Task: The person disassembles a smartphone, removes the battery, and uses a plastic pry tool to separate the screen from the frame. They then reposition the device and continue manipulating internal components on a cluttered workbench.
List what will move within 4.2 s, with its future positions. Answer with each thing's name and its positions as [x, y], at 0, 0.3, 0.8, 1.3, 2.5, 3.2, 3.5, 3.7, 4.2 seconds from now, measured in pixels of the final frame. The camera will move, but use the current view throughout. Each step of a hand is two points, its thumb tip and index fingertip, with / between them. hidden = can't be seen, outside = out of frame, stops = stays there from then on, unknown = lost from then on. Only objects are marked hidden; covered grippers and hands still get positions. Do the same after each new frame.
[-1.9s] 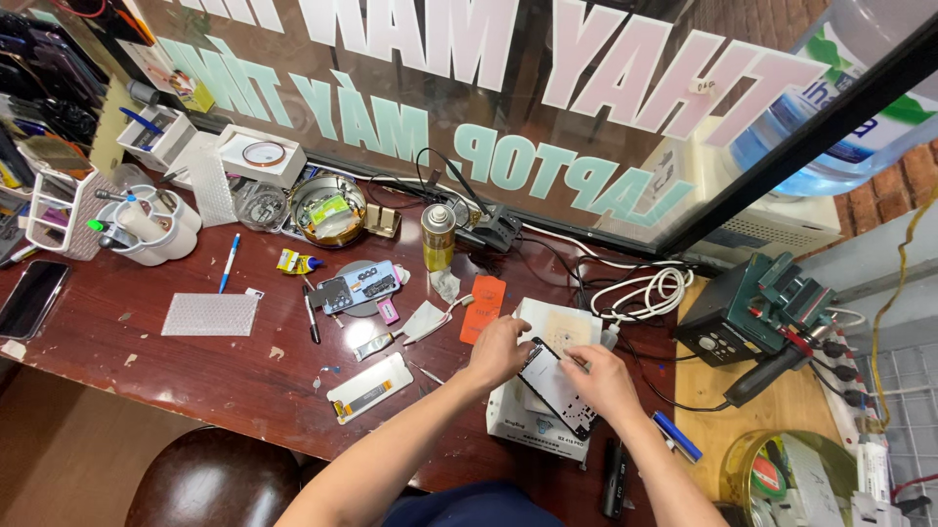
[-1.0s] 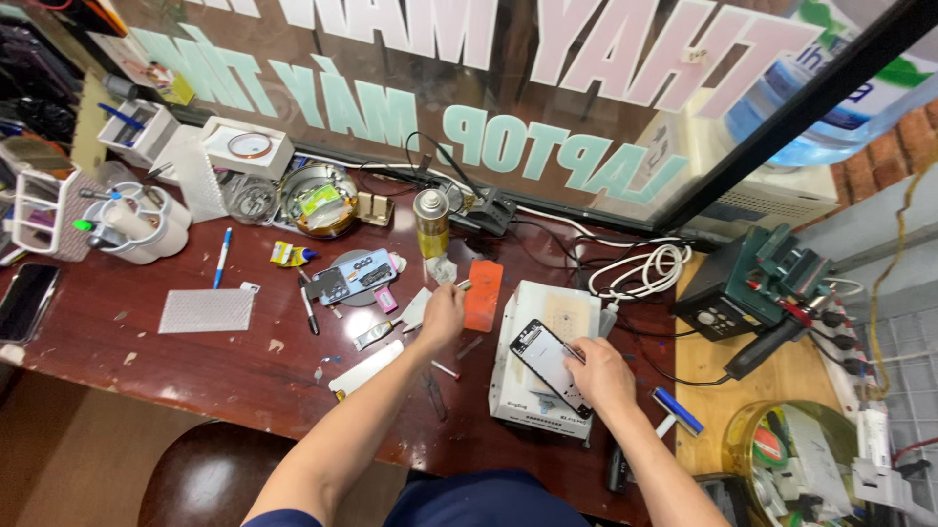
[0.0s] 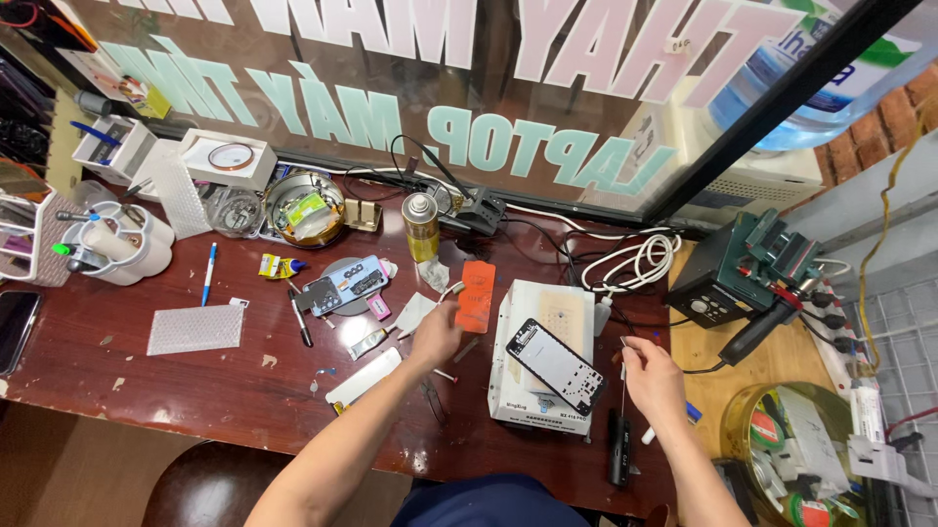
black phone frame with silver plate: [554, 366] [570, 373] [579, 365] [572, 368] [573, 368] [577, 354] [569, 344] stops
thin flat grey pry tool: [623, 344] [634, 352] [634, 359] [593, 359] [591, 332] [623, 344] [637, 349] [540, 339] hidden
left hand: [462, 325]/[457, 304] [548, 391]/[577, 343] [565, 387]/[583, 341] [566, 399]/[557, 356] [564, 401]/[554, 356] [571, 362]/[557, 359] [477, 370]/[482, 340] [521, 363]/[528, 352] [451, 321]/[455, 320]
right hand: [626, 350]/[627, 339] [649, 367]/[650, 356] [644, 375]/[649, 362] [602, 369]/[603, 357] [604, 340]/[601, 329] [613, 396]/[618, 394] [659, 338]/[662, 335] [564, 338]/[565, 333] [570, 315]/[571, 296]

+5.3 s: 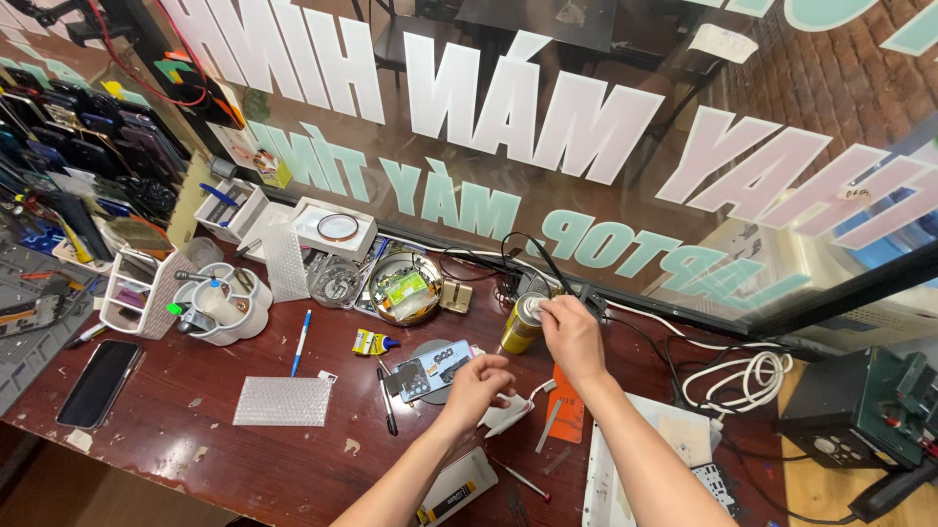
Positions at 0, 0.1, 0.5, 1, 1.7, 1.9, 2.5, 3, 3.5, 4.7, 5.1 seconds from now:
black phone frame with silver plate: [706, 487] [706, 487] [706, 487] [706, 487] [720, 507] [722, 509] [740, 517] outside outside [677, 478] [677, 478]
small crumpled white wipe: [536, 306] [526, 301] hidden hidden [696, 459] [676, 445] [691, 481] [692, 503] [704, 526] [538, 310] [519, 297]
left hand: [506, 375]/[507, 364] [497, 387]/[499, 377] [495, 415]/[498, 409] [506, 434]/[509, 429] outside/[678, 489] outside/[676, 490] outside/[673, 490] outside/[670, 495] [687, 496]/[683, 472] [531, 445]/[520, 429] [501, 429]/[500, 428]
right hand: [543, 312]/[542, 301] [534, 307]/[530, 298] [525, 306]/[527, 307] [529, 300]/[529, 301] [733, 473]/[731, 464] [713, 460]/[713, 458] [723, 489]/[719, 485] [731, 517]/[728, 515] outside [553, 321]/[553, 310] [525, 301]/[527, 300]

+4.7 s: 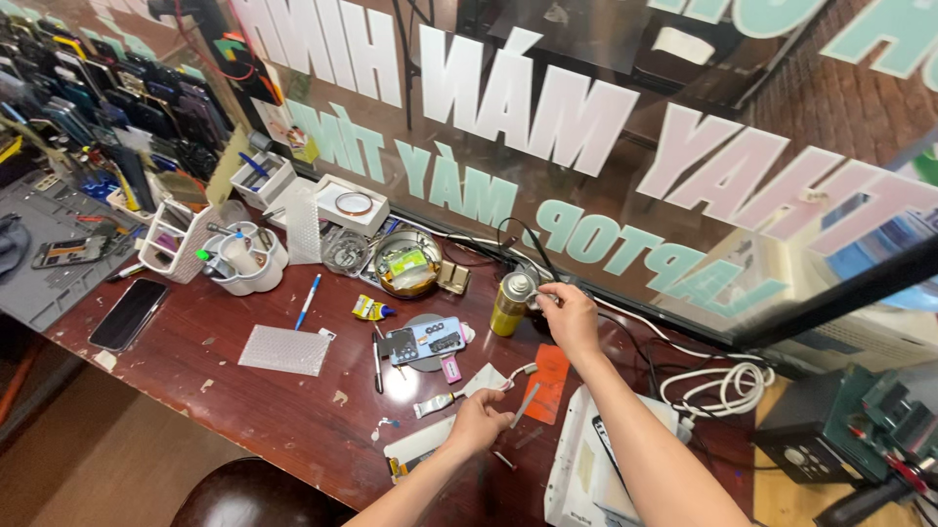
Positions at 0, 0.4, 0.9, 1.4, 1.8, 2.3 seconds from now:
black phone frame with silver plate: [608, 446] [608, 446] [608, 446] [608, 446] [668, 474] [670, 473]
small crumpled white wipe: [536, 299] [514, 279] [512, 278] [621, 341] [625, 413] [625, 422]
left hand: [510, 416]/[503, 401] [484, 397]/[484, 397] [500, 401]/[500, 400] [557, 449]/[554, 431] [630, 499]/[647, 474] [628, 500]/[630, 481]
right hand: [542, 298]/[543, 289] [519, 279]/[521, 279] [518, 281]/[517, 277] [630, 340]/[632, 331] [634, 406]/[635, 402] [639, 418]/[638, 414]

